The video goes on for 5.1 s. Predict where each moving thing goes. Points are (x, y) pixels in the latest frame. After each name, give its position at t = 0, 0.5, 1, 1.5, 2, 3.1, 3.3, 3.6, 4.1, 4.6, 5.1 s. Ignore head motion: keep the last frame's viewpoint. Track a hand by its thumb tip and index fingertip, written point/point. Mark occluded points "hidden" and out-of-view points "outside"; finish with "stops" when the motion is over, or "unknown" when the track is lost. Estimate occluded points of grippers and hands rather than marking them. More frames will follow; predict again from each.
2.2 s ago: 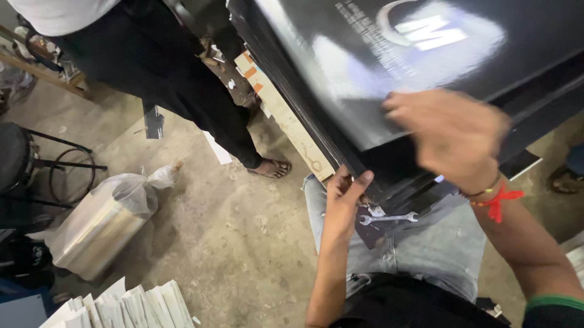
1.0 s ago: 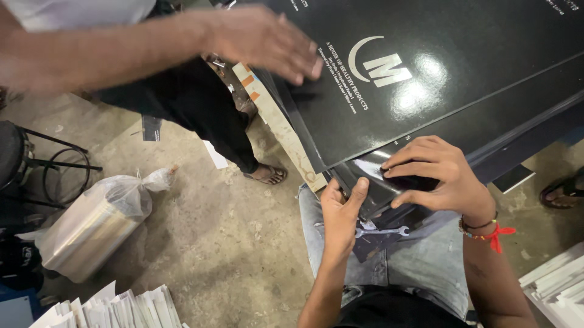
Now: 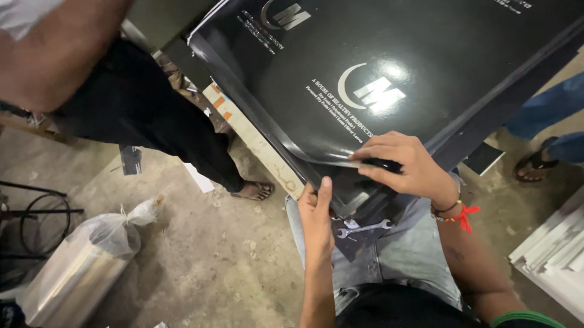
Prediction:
glossy black printed sheet: (392, 50) (403, 33) (384, 49) (385, 56) (385, 56) hidden hidden hidden hidden hidden hidden
glossy black printed sheet: hidden hidden hidden (438, 123) (418, 103) (362, 63) (353, 68) (353, 68) (353, 68) (353, 68) hidden
glossy black printed sheet: hidden hidden hidden hidden hidden hidden hidden (416, 129) (414, 129) (408, 122) (376, 85)
left hand: (326, 179)/(334, 173) (337, 184)/(339, 180) (339, 185)/(338, 175) (342, 180)/(334, 166) (325, 172)/(333, 186) (343, 190)/(341, 177) (342, 189)/(341, 176) (343, 180)/(336, 171) (338, 175)/(338, 168) (342, 179)/(337, 168) (324, 175)/(336, 180)
right hand: (365, 173)/(359, 159) (391, 125)/(376, 115) (353, 178)/(343, 166) (360, 203)/(356, 173) (358, 187)/(362, 168) (318, 178)/(305, 159) (330, 184)/(318, 162) (349, 182)/(348, 162) (356, 206)/(360, 184) (359, 200)/(355, 173) (363, 149)/(362, 143)

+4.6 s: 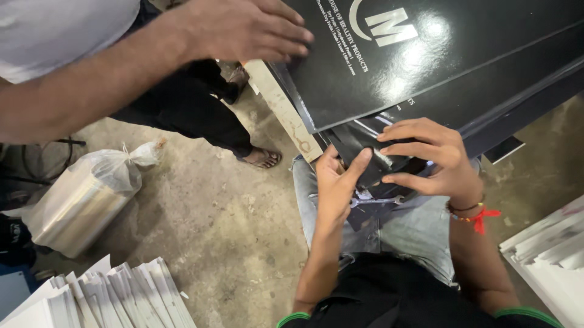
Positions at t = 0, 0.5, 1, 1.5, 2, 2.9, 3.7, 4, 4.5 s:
glossy black printed sheet: (465, 96) (433, 46) (439, 31) (438, 25) (434, 4) hidden hidden hidden hidden
glossy black printed sheet: hidden hidden hidden hidden (513, 83) (429, 26) (416, 49) (429, 51) (429, 51)
left hand: (367, 152)/(363, 140) (347, 146)/(359, 153) (359, 153)/(361, 157) (359, 153)/(361, 155) (359, 153)/(359, 143) (362, 158)/(362, 150) (355, 162)/(358, 158) (359, 159)/(362, 159) (366, 155)/(362, 146)
right hand: (385, 177)/(387, 148) (399, 123)/(401, 115) (391, 123)/(369, 121) (380, 130)/(350, 126) (384, 148)/(384, 126) (415, 125)/(421, 122) (357, 150)/(347, 134) (375, 140)/(378, 132) (392, 174)/(404, 150)

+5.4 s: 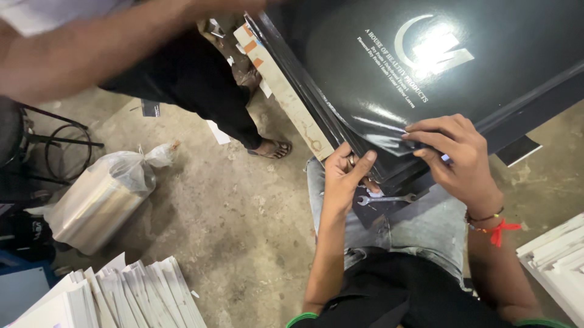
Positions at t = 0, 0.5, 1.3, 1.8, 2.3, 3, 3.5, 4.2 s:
glossy black printed sheet: (438, 41) (488, 25) (424, 52) (424, 52) (424, 52) hidden hidden hidden
glossy black printed sheet: hidden hidden (499, 97) (515, 90) (492, 63) outside outside outside
left hand: (371, 154)/(374, 142) (363, 155)/(367, 155) (364, 155)/(372, 151) (364, 153)/(362, 151) (365, 155)/(365, 151) (360, 153)/(362, 150) (366, 154)/(371, 152) (371, 156)/(371, 148)
right hand: (413, 151)/(412, 137) (451, 78)/(449, 84) (401, 177)/(408, 144) (400, 154)/(402, 139) (394, 153)/(408, 151) (406, 128)/(418, 134) (467, 85)/(461, 83) (388, 141)/(387, 127)

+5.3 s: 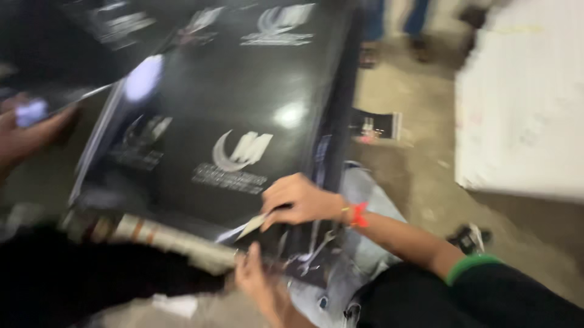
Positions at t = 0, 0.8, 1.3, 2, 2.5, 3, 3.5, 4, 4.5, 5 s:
glossy black printed sheet: (224, 100) (226, 100) (233, 98) (207, 102) hidden hidden hidden hidden hidden hidden
glossy black printed sheet: hidden hidden hidden (289, 136) (229, 102) (228, 105) (221, 114) (206, 119) (206, 119) hidden
glossy black printed sheet: hidden hidden hidden hidden hidden hidden hidden (299, 150) (289, 143) (222, 112)
left hand: (253, 249)/(251, 247) (267, 246)/(267, 241) (276, 234)/(280, 234) (279, 229)/(277, 227) (276, 234)/(276, 229) (282, 234)/(283, 236) (279, 234)/(282, 234) (275, 234)/(279, 234) stops
right hand: (270, 229)/(270, 215) (275, 229)/(269, 221) (262, 196)/(234, 206) (298, 232)/(278, 217) (300, 229)/(280, 217) (286, 172)/(270, 172) (266, 240)/(243, 232) (302, 240)/(277, 224) (285, 215)/(280, 206) (285, 227)/(276, 218)

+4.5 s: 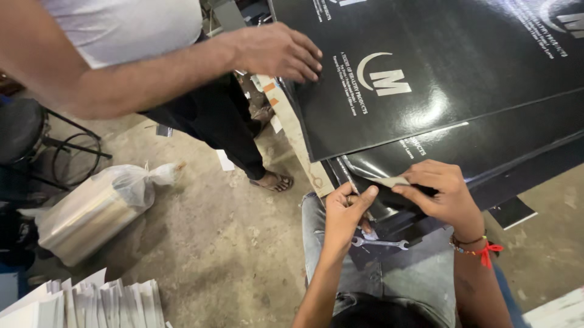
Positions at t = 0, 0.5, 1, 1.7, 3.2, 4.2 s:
glossy black printed sheet: (474, 141) (458, 57) (459, 52) (455, 46) hidden hidden
glossy black printed sheet: hidden hidden hidden hidden (471, 30) (457, 35)
left hand: (373, 190)/(369, 199) (370, 189)/(369, 197) (367, 186)/(363, 200) (370, 193)/(375, 194) (367, 183)/(357, 209) (356, 176)/(374, 196)
right hand: (396, 190)/(401, 180) (391, 198)/(392, 184) (419, 154)/(430, 155) (370, 189)/(363, 178) (397, 144)/(403, 143) (395, 197)/(388, 184)

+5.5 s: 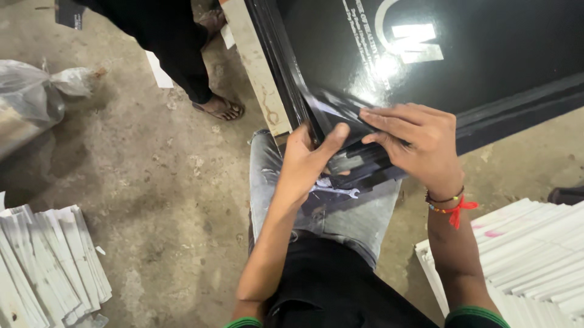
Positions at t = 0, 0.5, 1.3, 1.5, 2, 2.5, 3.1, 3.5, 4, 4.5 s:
glossy black printed sheet: (447, 36) outside outside outside outside outside hidden hidden hidden hidden
glossy black printed sheet: hidden hidden outside (580, 86) outside outside outside outside stops
glossy black printed sheet: hidden hidden hidden hidden hidden hidden hidden (473, 106) (467, 102) (457, 88)
left hand: (341, 126)/(343, 123) (334, 149)/(339, 141) (337, 140)/(337, 132) (334, 139)/(338, 133) (323, 134)/(323, 136) (323, 144)/(323, 137) (333, 140)/(339, 132) (339, 139)/(339, 131) (340, 139)/(341, 130) (335, 134)/(336, 128)
right hand: (365, 132)/(369, 112) (389, 78)/(384, 79) (368, 155)/(371, 125) (371, 144)/(371, 121) (374, 132)/(373, 119) (374, 119)/(375, 108) (340, 132)/(329, 105) (362, 167)/(359, 142) (367, 151)/(363, 134) (363, 151)/(362, 132)

